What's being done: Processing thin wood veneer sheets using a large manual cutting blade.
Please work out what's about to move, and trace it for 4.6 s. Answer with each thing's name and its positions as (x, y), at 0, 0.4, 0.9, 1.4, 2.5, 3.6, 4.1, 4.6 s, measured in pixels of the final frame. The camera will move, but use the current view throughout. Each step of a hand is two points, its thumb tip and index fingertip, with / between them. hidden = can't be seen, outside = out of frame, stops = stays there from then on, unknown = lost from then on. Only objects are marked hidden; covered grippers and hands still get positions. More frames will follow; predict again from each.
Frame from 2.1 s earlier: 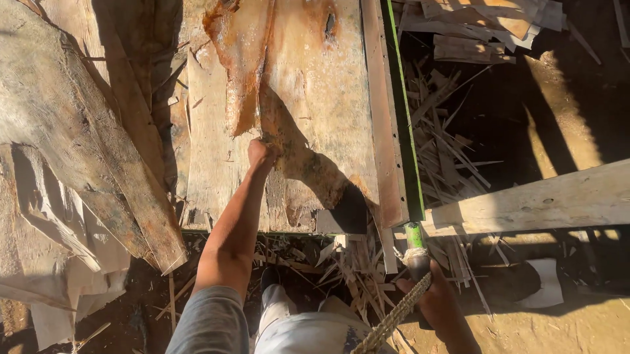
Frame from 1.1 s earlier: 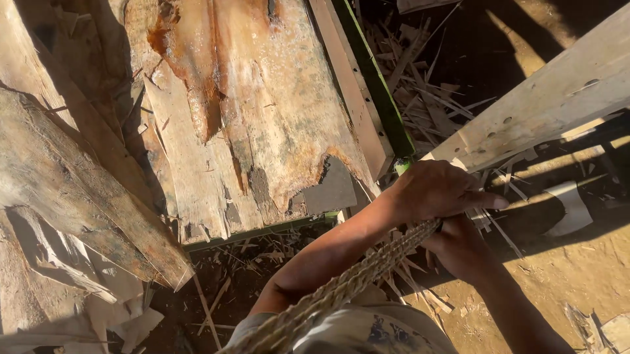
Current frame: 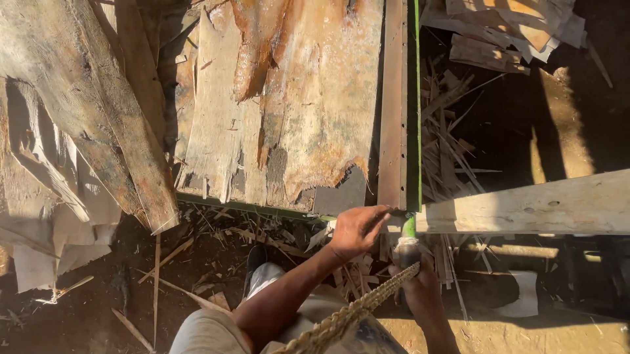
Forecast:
knotted orange-tan veneer sheet: (320, 93) (312, 85) (319, 86) (318, 80) (311, 90) (307, 78) (303, 86) (298, 125)
green cutting blade with lever handle: (404, 118) (404, 119) (414, 131) (393, 133) (415, 122) (413, 114) (404, 117) (391, 127)
left hand: (384, 215)/(382, 203) (307, 173)/(277, 163) (310, 176)/(285, 170) (302, 172)/(271, 159) (287, 161)/(275, 150) (279, 170)/(278, 165) (278, 208)/(276, 201) (265, 265)/(263, 258)
right hand: (396, 268)/(401, 251) (396, 266)/(403, 259) (399, 270)/(406, 261) (369, 259)/(381, 247) (413, 257)/(414, 249) (410, 263)/(425, 254) (397, 262)/(405, 264) (381, 261)/(393, 262)

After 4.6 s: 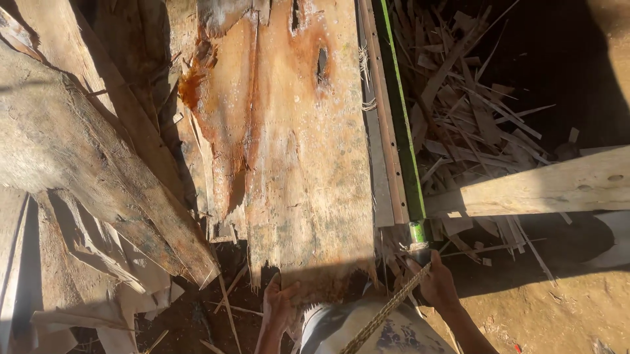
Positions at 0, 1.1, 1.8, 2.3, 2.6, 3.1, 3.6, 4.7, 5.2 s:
knotted orange-tan veneer sheet: (295, 143) (276, 144) (277, 132) (275, 99) (248, 70) (169, 131) (188, 145) (174, 147) (184, 113)
green cutting blade with lever handle: (394, 123) (414, 130) (402, 99) stops
left hand: (297, 281)/(294, 274) (269, 275)/(261, 277) (266, 271)/(261, 277) (307, 242)/(311, 228) (330, 229)/(343, 221) (178, 261)/(198, 242) (174, 236)/(168, 236) (141, 333)/(137, 304) unknown
right hand: (412, 261)/(425, 258) (444, 264)/(450, 269) (333, 241)/(348, 222) (309, 215)/(308, 192) (266, 240)/(261, 190) (165, 258)/(164, 224) (304, 213)/(312, 194) (299, 179)/(297, 170) (307, 163)/(307, 148)

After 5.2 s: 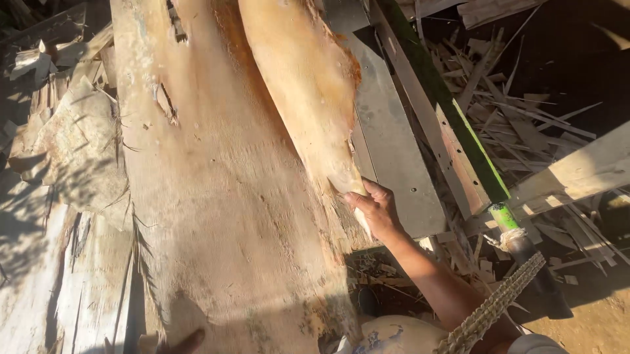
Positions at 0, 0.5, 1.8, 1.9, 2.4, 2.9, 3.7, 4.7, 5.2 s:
knotted orange-tan veneer sheet: (241, 167) (272, 204) (318, 214) (324, 211) (360, 191) (387, 179) (375, 161) (372, 141) (374, 139)
green cutting blade with lever handle: (443, 113) (443, 113) (443, 113) (443, 113) (443, 113) (443, 113) (467, 145) (462, 142) (456, 145)
right hand: (348, 198)/(346, 185) (359, 235)/(361, 225) (427, 276)/(427, 266) (436, 259)/(437, 249) (489, 218)/(487, 210) (570, 247)/(524, 230) (516, 294)/(512, 270) (512, 285)/(516, 248) (501, 290)/(510, 262)

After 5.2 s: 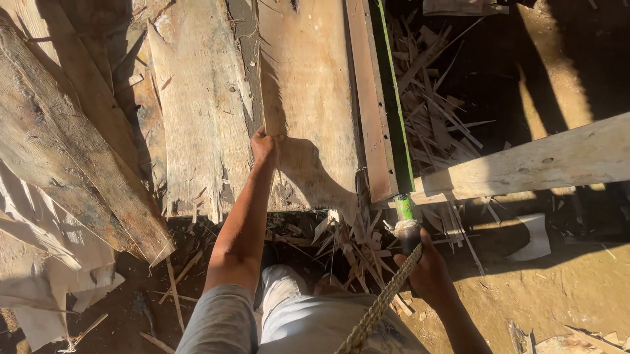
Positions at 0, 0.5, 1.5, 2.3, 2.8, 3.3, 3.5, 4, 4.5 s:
knotted orange-tan veneer sheet: (310, 93) (318, 102) (281, 79) (203, 76) (191, 106) outside outside (261, 57) (299, 72)
green cutting blade with lever handle: (381, 108) (373, 116) (381, 82) (383, 93) (292, 48) (292, 48) (292, 48) (292, 48) (359, 67)
left hand: (280, 136)/(274, 123) (283, 130)/(277, 118) (246, 145)/(243, 124) (171, 135)/(166, 96) (1, 285)/(42, 246) outside (124, 221)/(97, 199) (238, 185)/(244, 185) (290, 188)/(287, 186)
right hand: (399, 254)/(411, 230) (368, 240)/(375, 233) (402, 249)/(407, 243) (417, 263)/(420, 236) (317, 107)/(339, 26) (79, 35)/(118, 18) outside (325, 76)/(336, 43) (417, 252)/(419, 228)

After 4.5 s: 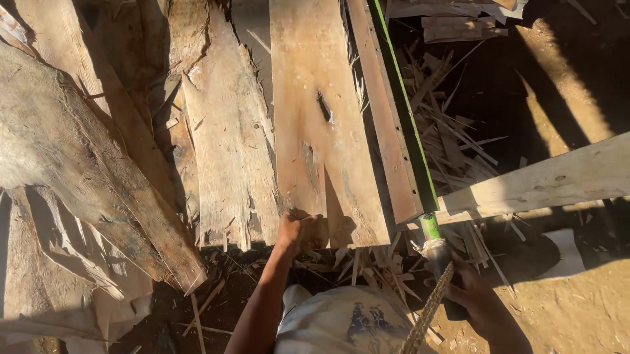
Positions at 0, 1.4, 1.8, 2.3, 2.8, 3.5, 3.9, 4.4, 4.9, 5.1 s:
knotted orange-tan veneer sheet: (320, 113) (343, 105) (336, 108) (338, 115) (338, 115) (323, 111) (324, 126) (297, 145) (240, 167) (232, 174)
green cutting blade with lever handle: (394, 118) (440, 132) (429, 126) (424, 128) (390, 121) (399, 120) (397, 150) (397, 151) (385, 149) (380, 147)
left hand: (312, 218)/(310, 216) (350, 205)/(335, 183) (334, 202)/(306, 187) (463, 244)/(473, 228) (453, 255)/(428, 260) (330, 198)/(297, 185) (313, 184)/(290, 178) (269, 205)/(271, 198) (194, 253)/(199, 249) (231, 229)/(245, 225)
right hand: (442, 278)/(441, 255) (427, 268)/(435, 256) (430, 272)/(436, 263) (431, 267)/(436, 257) (404, 270)/(407, 266) (426, 265)/(429, 256) (429, 270)/(428, 261) (429, 273)/(427, 259) (429, 272)/(428, 266) (425, 272)/(425, 267)

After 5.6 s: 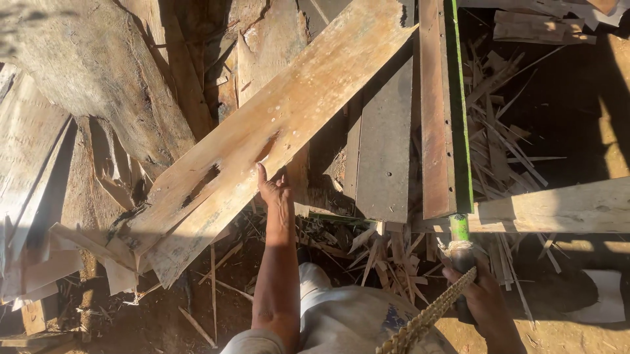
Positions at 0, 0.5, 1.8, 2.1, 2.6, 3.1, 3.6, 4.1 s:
knotted orange-tan veneer sheet: (281, 128) (211, 137) (245, 92) (252, 80) (263, 74) (254, 74) (264, 78) (264, 78)
green cutting blade with lever handle: (446, 118) (453, 119) (438, 141) (442, 139) (444, 134) (436, 136) (465, 131) (442, 130)
left hand: (258, 164)/(264, 167) (235, 147)/(238, 146) (218, 110)/(219, 110) (232, 101)/(221, 112) (270, 108)/(252, 101) (288, 120)/(263, 116) (571, 281)/(579, 274) (485, 271)/(461, 261)
right hand: (450, 268)/(454, 256) (445, 272)/(447, 264) (435, 276)/(449, 259) (437, 275)/(451, 260) (440, 275)/(451, 263) (428, 277)/(444, 260) (468, 292)/(478, 277) (432, 282)/(434, 273)

